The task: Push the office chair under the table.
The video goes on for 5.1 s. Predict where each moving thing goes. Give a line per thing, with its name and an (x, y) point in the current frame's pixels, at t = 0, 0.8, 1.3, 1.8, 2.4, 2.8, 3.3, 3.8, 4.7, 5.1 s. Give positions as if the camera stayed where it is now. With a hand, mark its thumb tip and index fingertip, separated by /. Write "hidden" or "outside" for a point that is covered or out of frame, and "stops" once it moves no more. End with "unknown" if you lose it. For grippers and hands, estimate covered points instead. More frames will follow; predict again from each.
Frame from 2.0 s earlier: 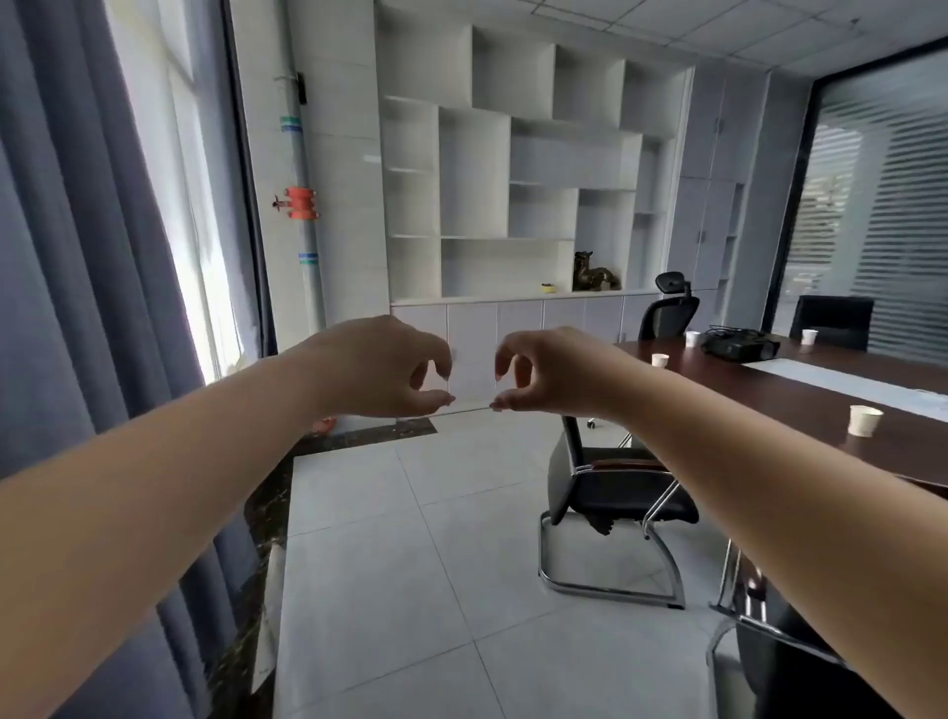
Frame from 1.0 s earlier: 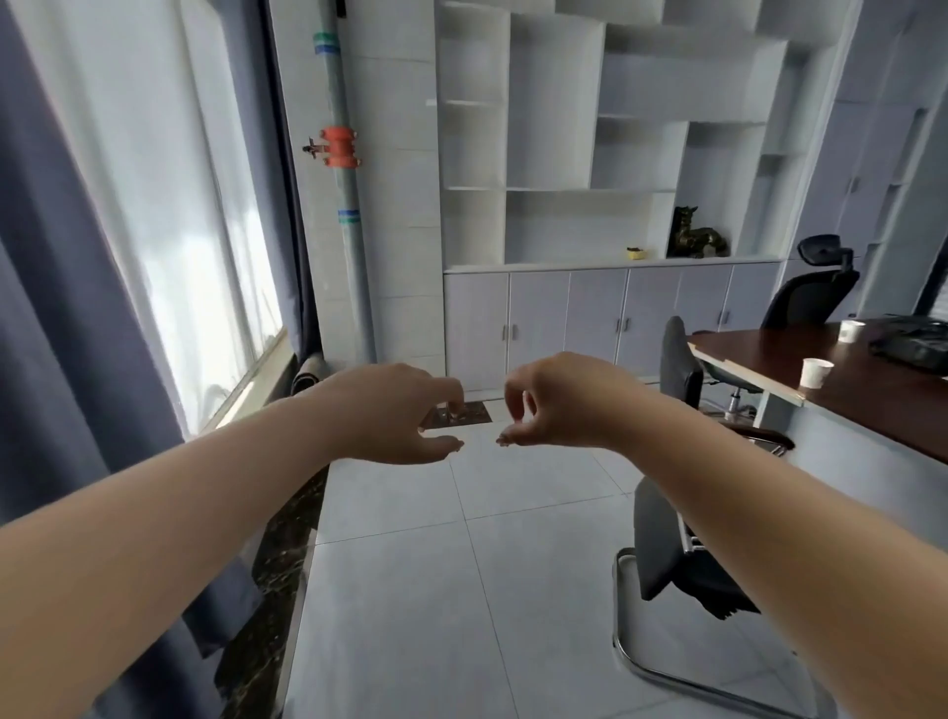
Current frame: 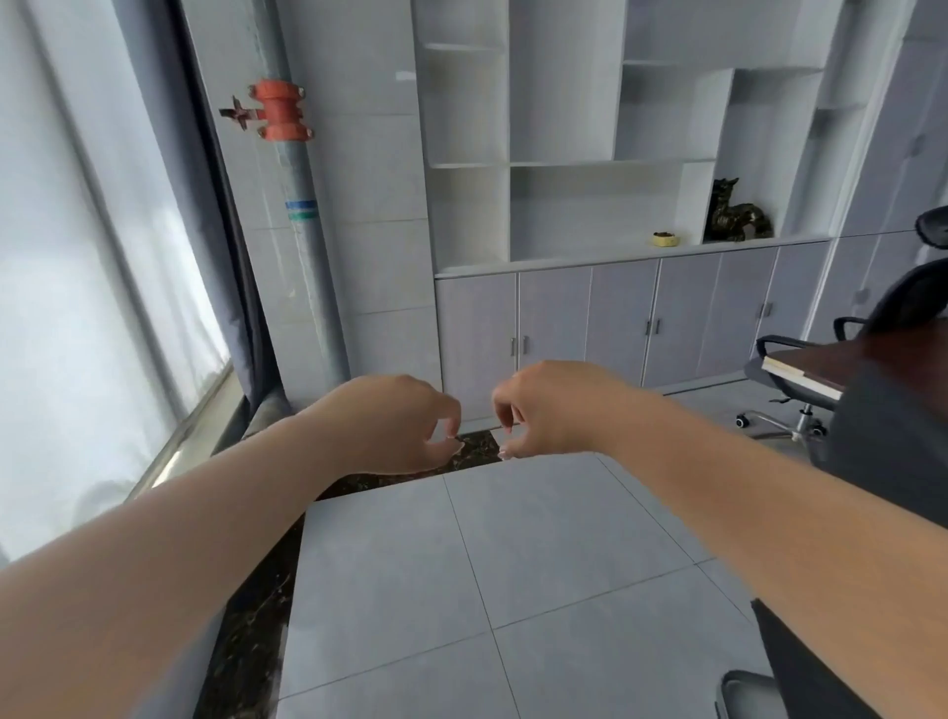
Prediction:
black mesh office chair with headrest: (881, 326) (881, 326) (881, 326) (881, 326) (881, 326) (881, 326) (881, 326) (881, 326) (881, 326) (846, 334)
left hand: (470, 434)/(466, 425) (558, 309)/(554, 308) (585, 266)/(581, 267) (625, 259)/(622, 259) (685, 248)/(682, 246) (731, 235)/(726, 233) (791, 238)/(789, 241) (870, 245)/(867, 247) (864, 264)/(863, 265) (828, 267)/(832, 272)
right hand: (492, 444)/(502, 422) (570, 315)/(577, 306) (597, 271)/(602, 264) (633, 269)/(639, 264) (693, 260)/(699, 256) (739, 247)/(745, 244) (807, 248)/(819, 248) (903, 253)/(938, 255) (881, 262)/(886, 273) (841, 259)/(837, 268)

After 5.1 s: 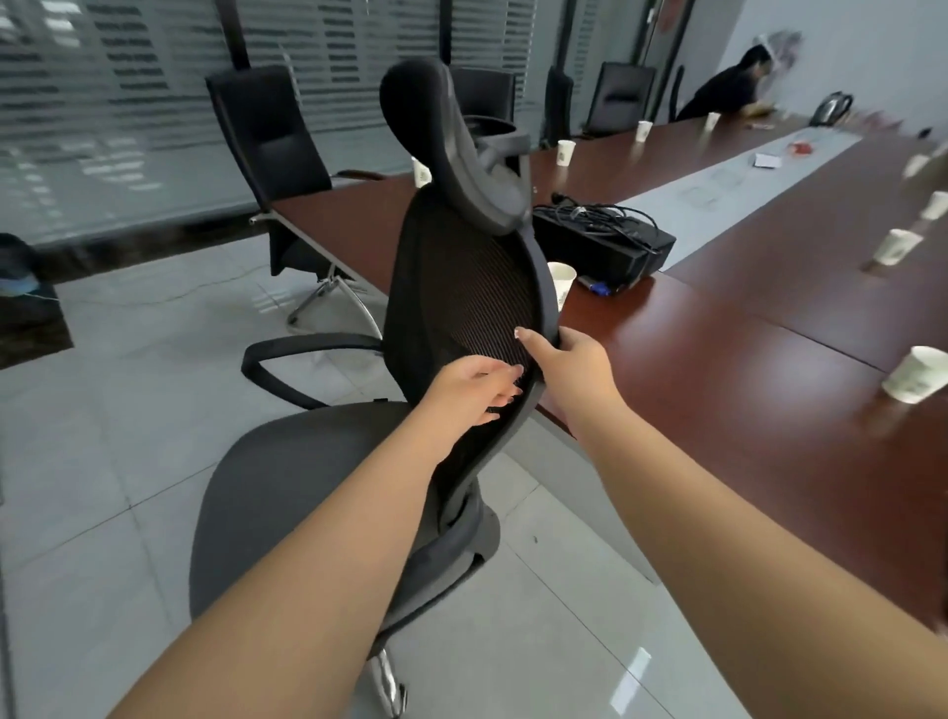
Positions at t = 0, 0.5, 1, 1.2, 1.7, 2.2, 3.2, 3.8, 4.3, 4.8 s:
black mesh office chair with headrest: (407, 422) (390, 474) (390, 474) (390, 474) (361, 494) (317, 530) (199, 492) (237, 460) (217, 458) (187, 466)
left hand: (515, 367)/(518, 370) (329, 599)/(334, 611) (192, 718)/outside (193, 688)/(202, 703) (141, 661)/(177, 673) (66, 582)/(94, 589) (110, 380)/(130, 411) (216, 340)/(218, 372) (266, 329)/(267, 357) (252, 318)/(260, 335)
right hand: (517, 323)/(526, 352) (393, 599)/(395, 628) (239, 690)/outside (225, 673)/(229, 702) (186, 648)/(199, 677) (78, 597)/(64, 625) (137, 389)/(118, 446) (211, 359)/(197, 375) (250, 336)/(248, 345) (242, 309)/(247, 327)

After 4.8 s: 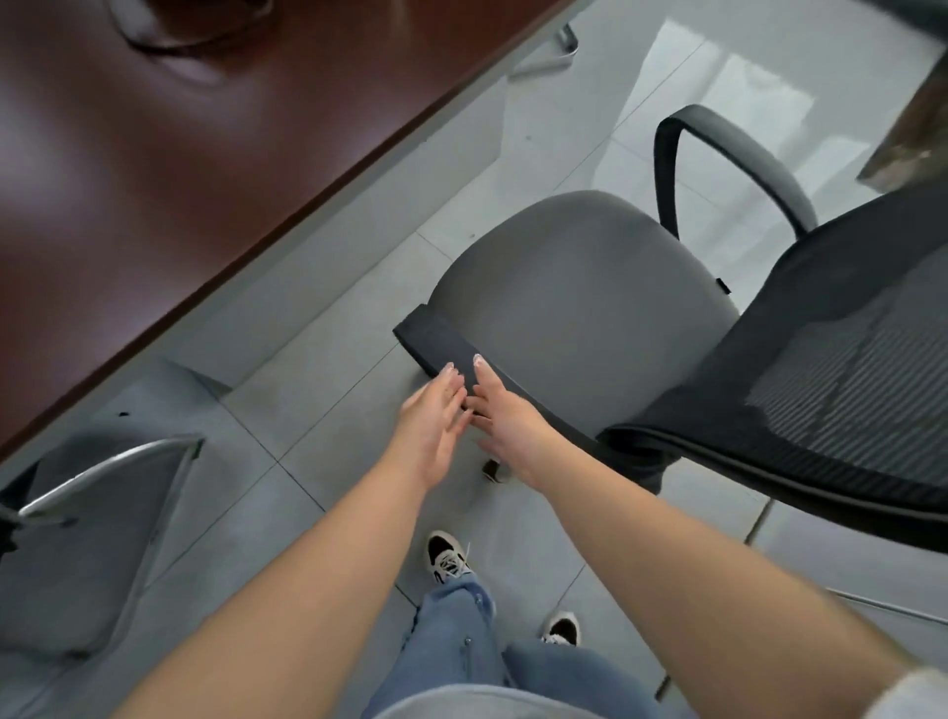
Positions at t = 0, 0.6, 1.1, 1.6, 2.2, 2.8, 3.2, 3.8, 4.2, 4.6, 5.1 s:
black mesh office chair with headrest: (674, 363) (674, 363) (674, 363) (674, 363) (710, 285) (575, 216) (487, 164) (465, 166) (489, 173) (530, 218) (493, 188)
left hand: (455, 368)/(462, 370) (735, 606)/(781, 590) outside unknown
right hand: (472, 357)/(458, 387) (930, 613)/(772, 582) outside outside outside outside outside outside outside outside outside

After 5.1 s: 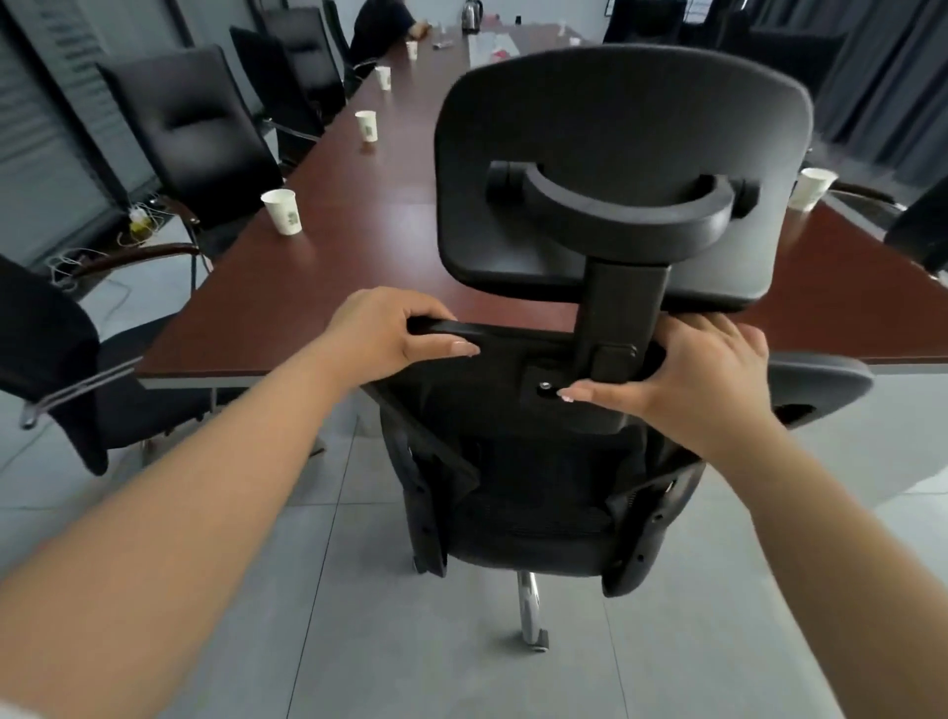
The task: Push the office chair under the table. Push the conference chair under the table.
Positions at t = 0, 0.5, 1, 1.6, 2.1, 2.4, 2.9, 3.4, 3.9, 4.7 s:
black mesh office chair with headrest: (548, 437) (556, 460) (591, 450) (598, 439) (619, 462) (604, 448) (596, 441) (743, 479) stops
left hand: (490, 355)/(463, 341) (475, 355)/(476, 337) (602, 392)/(571, 382) (665, 427)/(593, 360) (704, 469)/(612, 409) (724, 443)/(621, 386) (664, 434)/(594, 361) outside outside outside
right hand: (566, 398)/(608, 330) (549, 393)/(620, 359) (731, 448)/(736, 368) (847, 500)/(822, 379) (846, 537)/(867, 412) (817, 467)/(863, 368) (783, 465)/(831, 362) outside outside outside

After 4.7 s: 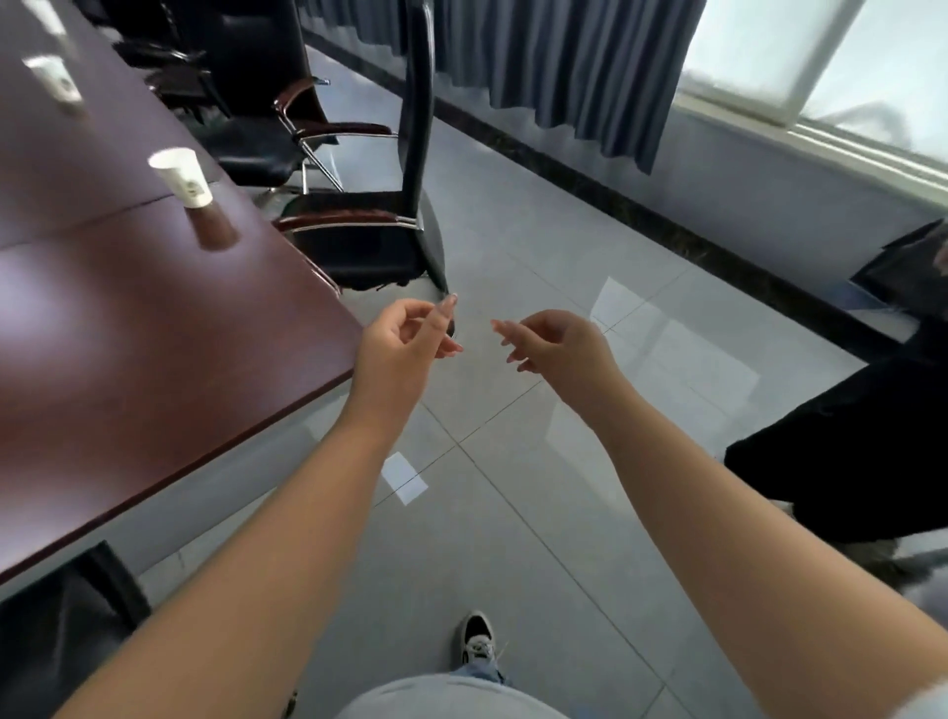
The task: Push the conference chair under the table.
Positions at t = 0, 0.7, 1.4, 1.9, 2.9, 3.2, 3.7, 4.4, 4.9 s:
black leather conference chair with wooden armrests: (378, 230) (378, 230) (378, 230) (378, 230) (375, 144) (392, 158) (406, 183) (397, 195) (397, 195)
left hand: (448, 294)/(449, 313) (460, 158)/(462, 179) (344, 147)/(355, 157) (304, 194)/(312, 198) (353, 219)/(363, 221) (386, 224)/(395, 230) (414, 232)/(421, 240) (431, 160)/(434, 153) (524, 116)/(533, 112)
right hand: (490, 319)/(503, 343) (503, 176)/(512, 196) (381, 146)/(393, 164) (314, 170)/(332, 190) (358, 214)/(383, 228) (391, 219)/(414, 229) (421, 231)/(439, 234) (428, 149)/(434, 150) (527, 106)/(534, 106)

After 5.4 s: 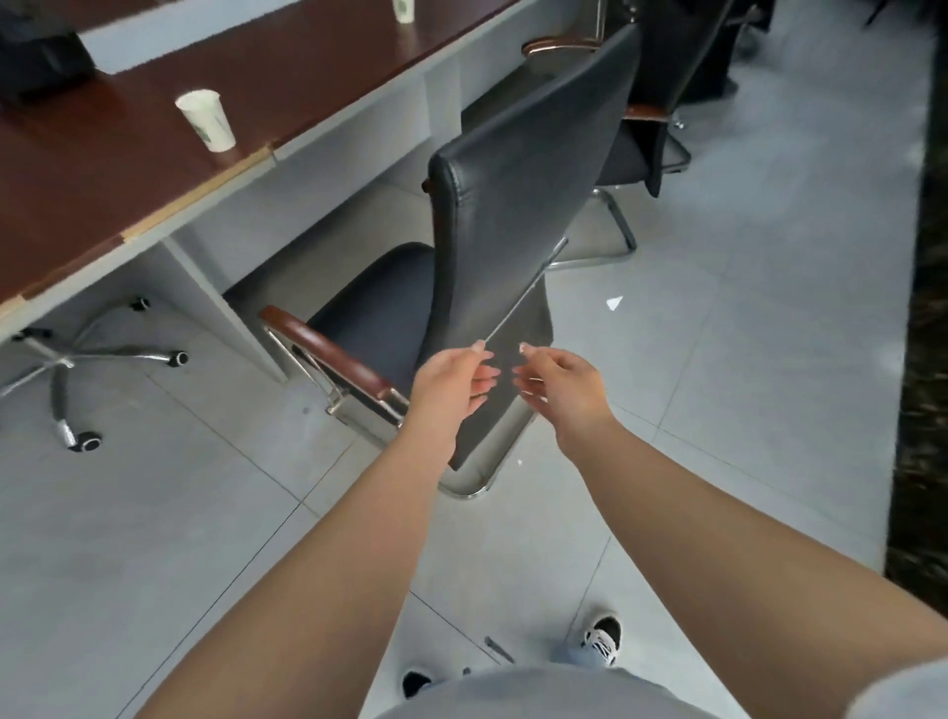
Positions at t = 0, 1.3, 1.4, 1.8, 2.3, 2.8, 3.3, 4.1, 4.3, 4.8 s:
black leather conference chair with wooden armrests: (452, 289) (452, 289) (452, 289) (452, 289) (452, 289) (452, 289) (446, 279) (450, 231) (452, 223) (498, 165)
left hand: (482, 342)/(494, 355) (742, 76)/(749, 83) (721, 69)/(727, 76) (600, 65)/(609, 65) (522, 108)/(528, 110) (449, 169)/(456, 172) (452, 181)/(470, 197) (455, 163)/(471, 176) (460, 165)/(471, 177) (481, 142)/(488, 137)
right hand: (519, 345)/(521, 355) (771, 75)/(767, 87) (747, 64)/(746, 74) (621, 59)/(624, 66) (536, 90)/(543, 91) (452, 159)/(462, 166) (440, 188)/(449, 200) (445, 167)/(455, 180) (445, 166)/(456, 170) (472, 123)/(479, 122)

